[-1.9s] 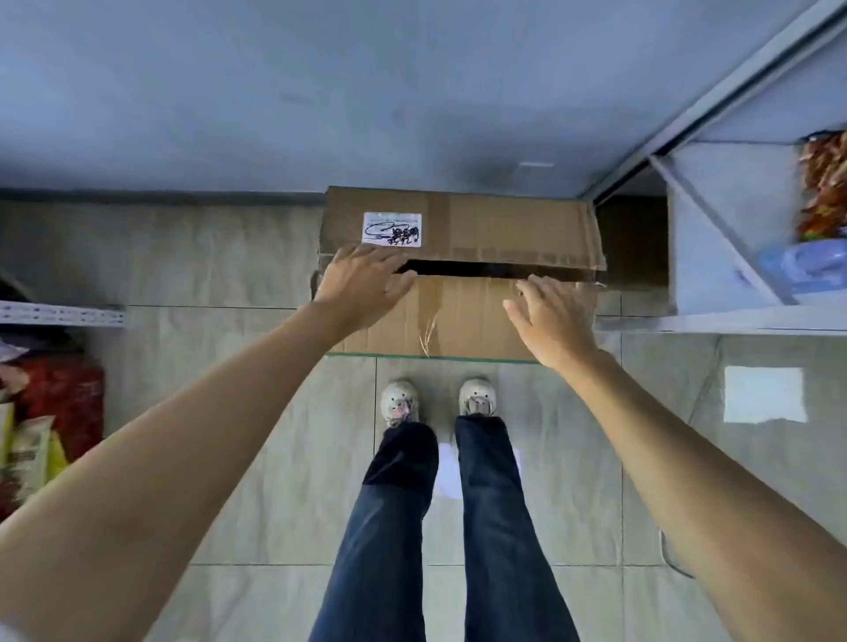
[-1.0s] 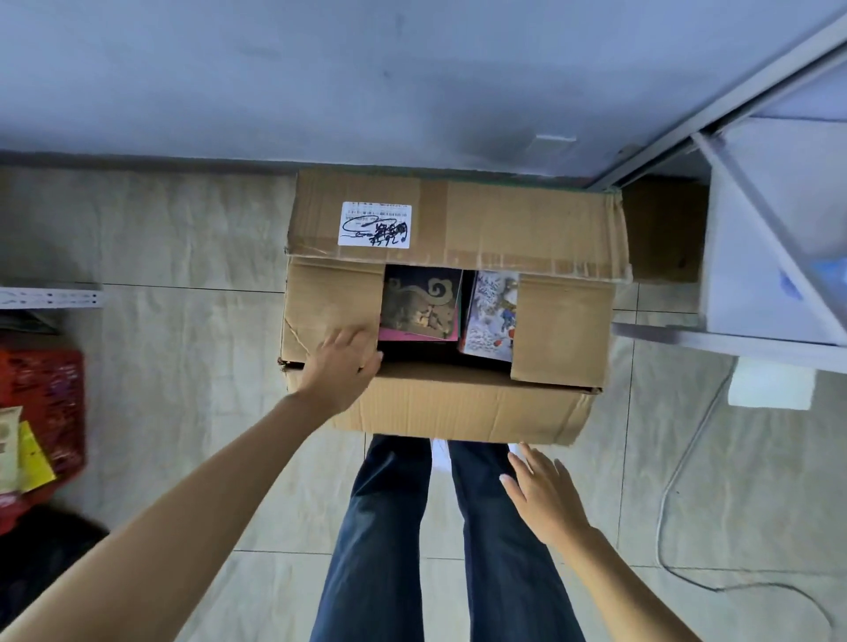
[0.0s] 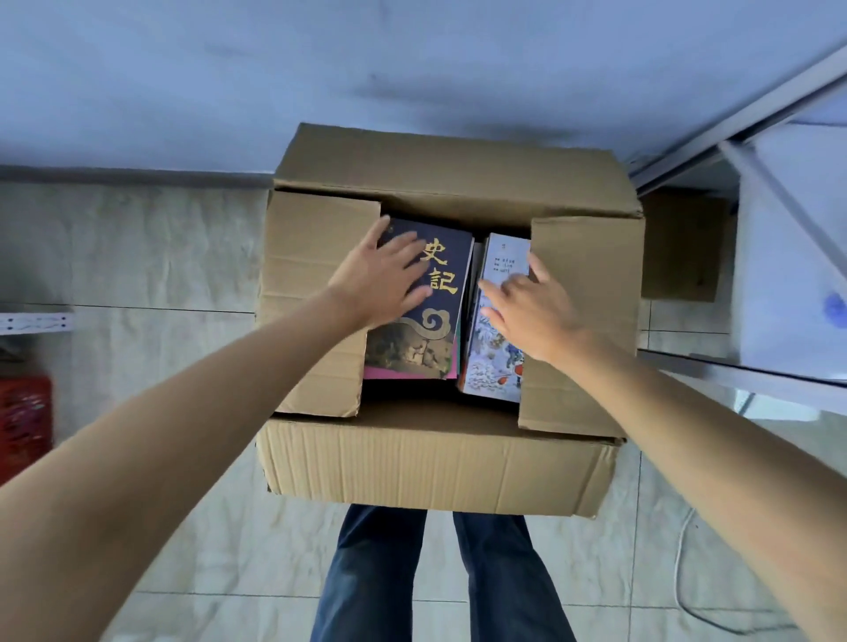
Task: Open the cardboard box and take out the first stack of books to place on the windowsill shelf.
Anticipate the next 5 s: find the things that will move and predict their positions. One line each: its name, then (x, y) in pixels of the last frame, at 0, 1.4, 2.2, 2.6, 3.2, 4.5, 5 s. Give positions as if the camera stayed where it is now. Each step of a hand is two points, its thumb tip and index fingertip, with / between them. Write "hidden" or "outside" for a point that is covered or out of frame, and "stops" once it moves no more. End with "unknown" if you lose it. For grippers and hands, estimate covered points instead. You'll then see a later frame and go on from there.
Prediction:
book stack with dark navy cover: (418, 304) (418, 304) (410, 308) (350, 316) hidden hidden hidden
left hand: (428, 285)/(420, 261) (331, 268)/(312, 245) (381, 289)/(374, 312) (299, 311)/(330, 316) unknown
right hand: (488, 305)/(493, 283) (551, 312)/(560, 292) (442, 308)/(451, 305) (385, 302)/(416, 287) unknown

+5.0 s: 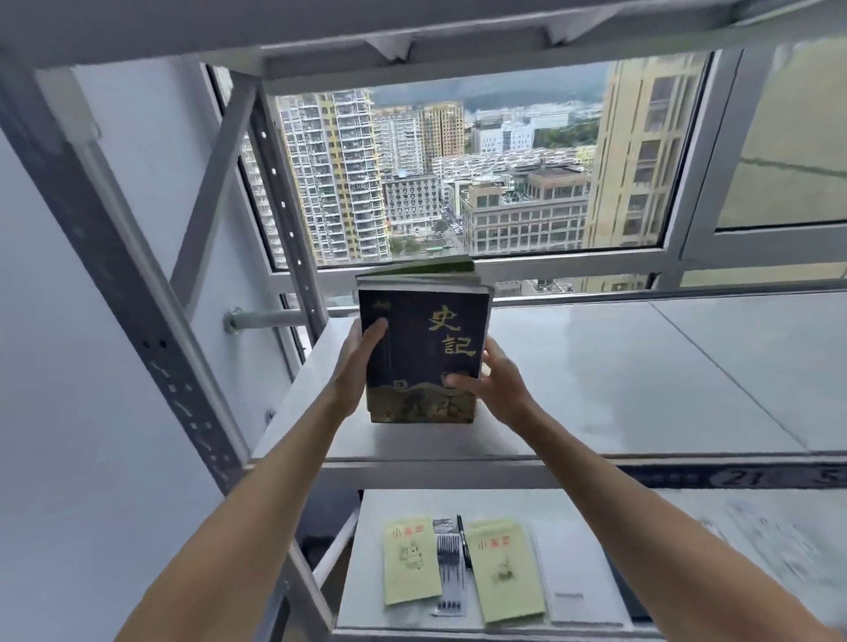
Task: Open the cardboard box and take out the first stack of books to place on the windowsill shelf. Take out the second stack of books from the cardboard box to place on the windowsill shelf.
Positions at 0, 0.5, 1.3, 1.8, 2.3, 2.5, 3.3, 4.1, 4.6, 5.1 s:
book stack with dark navy cover: (423, 347) (420, 345) (385, 349) stops
left hand: (400, 313)/(397, 312) (384, 320)/(379, 315) (379, 316)/(377, 333) (395, 303)/(376, 294) (771, 442)/(741, 432) outside unknown
right hand: (445, 379)/(460, 341) (425, 373)/(459, 340) (383, 342)/(396, 357) (460, 322)/(488, 328) outside outside unknown

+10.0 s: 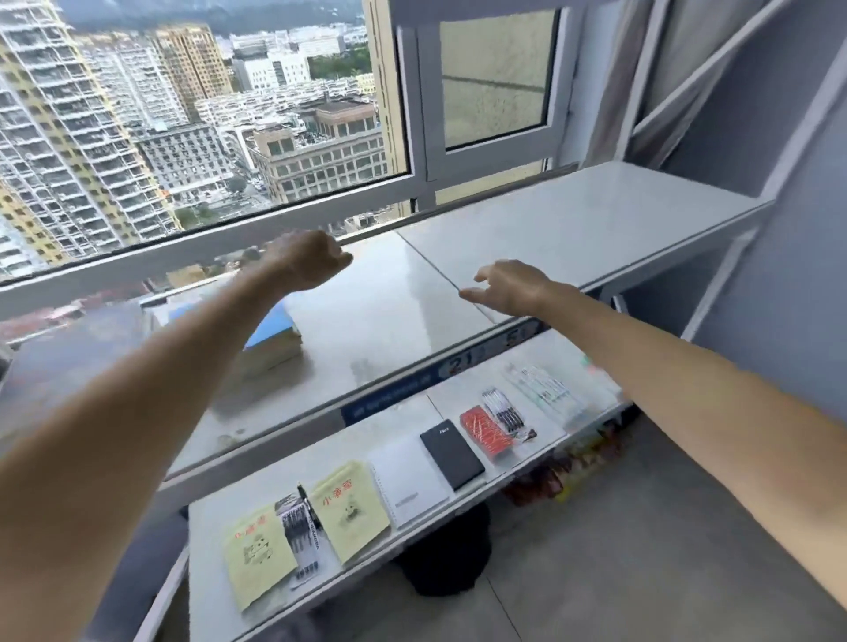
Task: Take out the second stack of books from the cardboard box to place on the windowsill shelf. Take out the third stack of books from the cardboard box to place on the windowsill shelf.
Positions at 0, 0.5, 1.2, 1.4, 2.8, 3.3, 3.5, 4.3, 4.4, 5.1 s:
left hand: (345, 253)/(326, 271) outside/(813, 388) outside outside outside outside outside outside outside outside
right hand: (460, 289)/(482, 286) outside outside outside outside outside outside outside outside outside

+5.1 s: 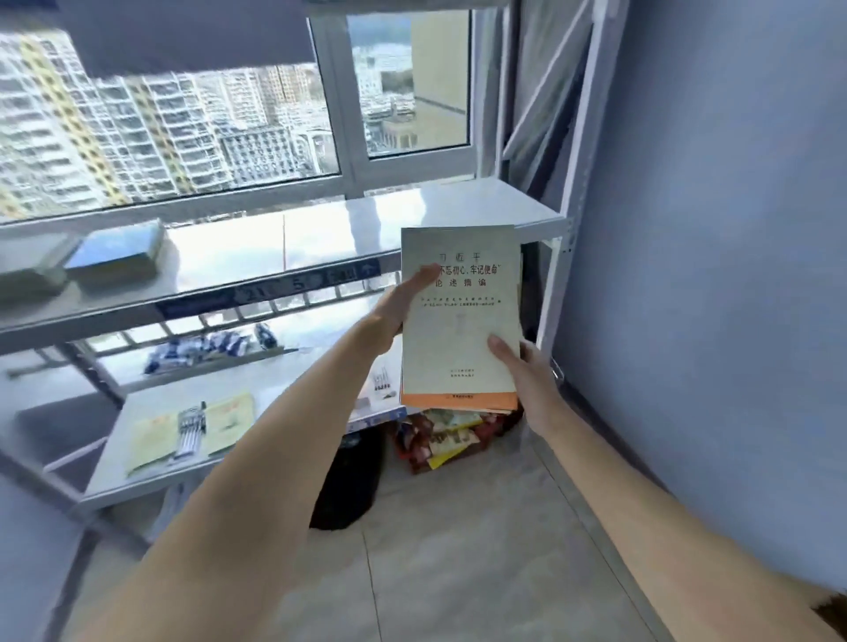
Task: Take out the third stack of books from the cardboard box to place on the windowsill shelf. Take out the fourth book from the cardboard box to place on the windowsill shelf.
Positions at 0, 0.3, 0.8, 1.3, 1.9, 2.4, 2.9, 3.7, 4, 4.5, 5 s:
book stack with cream cover: (461, 318) (323, 275) (212, 224) (197, 216) (204, 209) (211, 230) (211, 236) hidden hidden hidden hidden
left hand: (440, 272)/(448, 280) (290, 237)/(307, 249) (175, 197)/(185, 192) (163, 191)/(174, 189) (180, 178)/(189, 189) (200, 205)/(196, 226) (202, 182)/(186, 191) (533, 324)/(522, 324) (707, 446)/(687, 440) outside outside
right hand: (485, 338)/(485, 342) (345, 287)/(356, 293) (235, 241)/(251, 227) (214, 234)/(233, 211) (205, 218)/(217, 210) (203, 222)/(217, 229) (244, 203)/(275, 208) (587, 363)/(611, 374) (787, 520)/(825, 544) outside outside

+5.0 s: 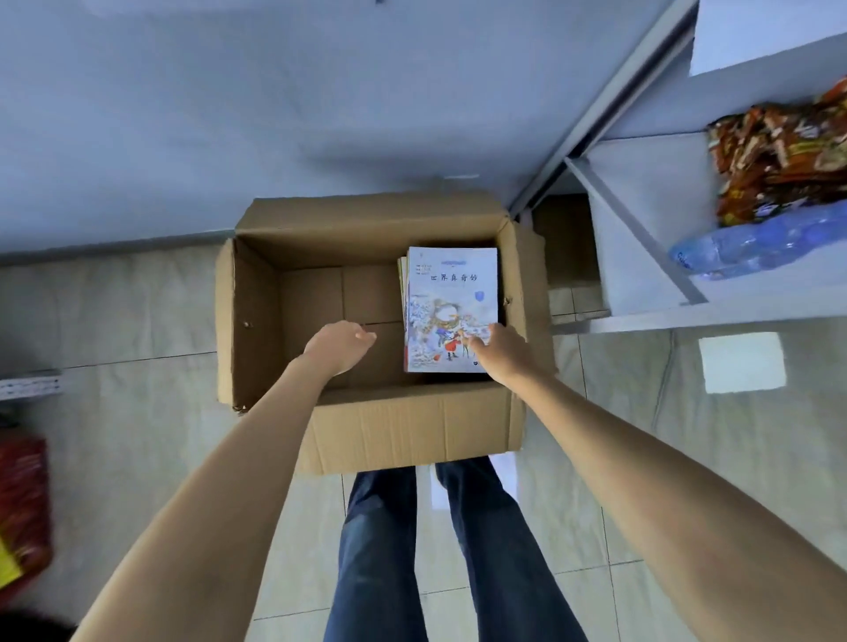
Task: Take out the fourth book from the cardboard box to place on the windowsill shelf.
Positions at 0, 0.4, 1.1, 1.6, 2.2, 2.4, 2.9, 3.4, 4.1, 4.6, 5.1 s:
book stack with snowman cover: (451, 310) (453, 310) (450, 311) (430, 308) (406, 305) (388, 291) (88, 291) hidden hidden hidden hidden
left hand: (370, 332)/(359, 335) (400, 313)/(392, 326) (422, 297)/(405, 310) (406, 284)/(377, 302) (383, 287)/(370, 296) (355, 269)/(339, 276) outside/(34, 313) unknown
right hand: (473, 334)/(488, 343) (470, 328)/(499, 325) (477, 325)/(487, 329) (455, 321)/(464, 321) (432, 324)/(437, 320) (417, 314)/(424, 309) (141, 329)/(192, 285) unknown

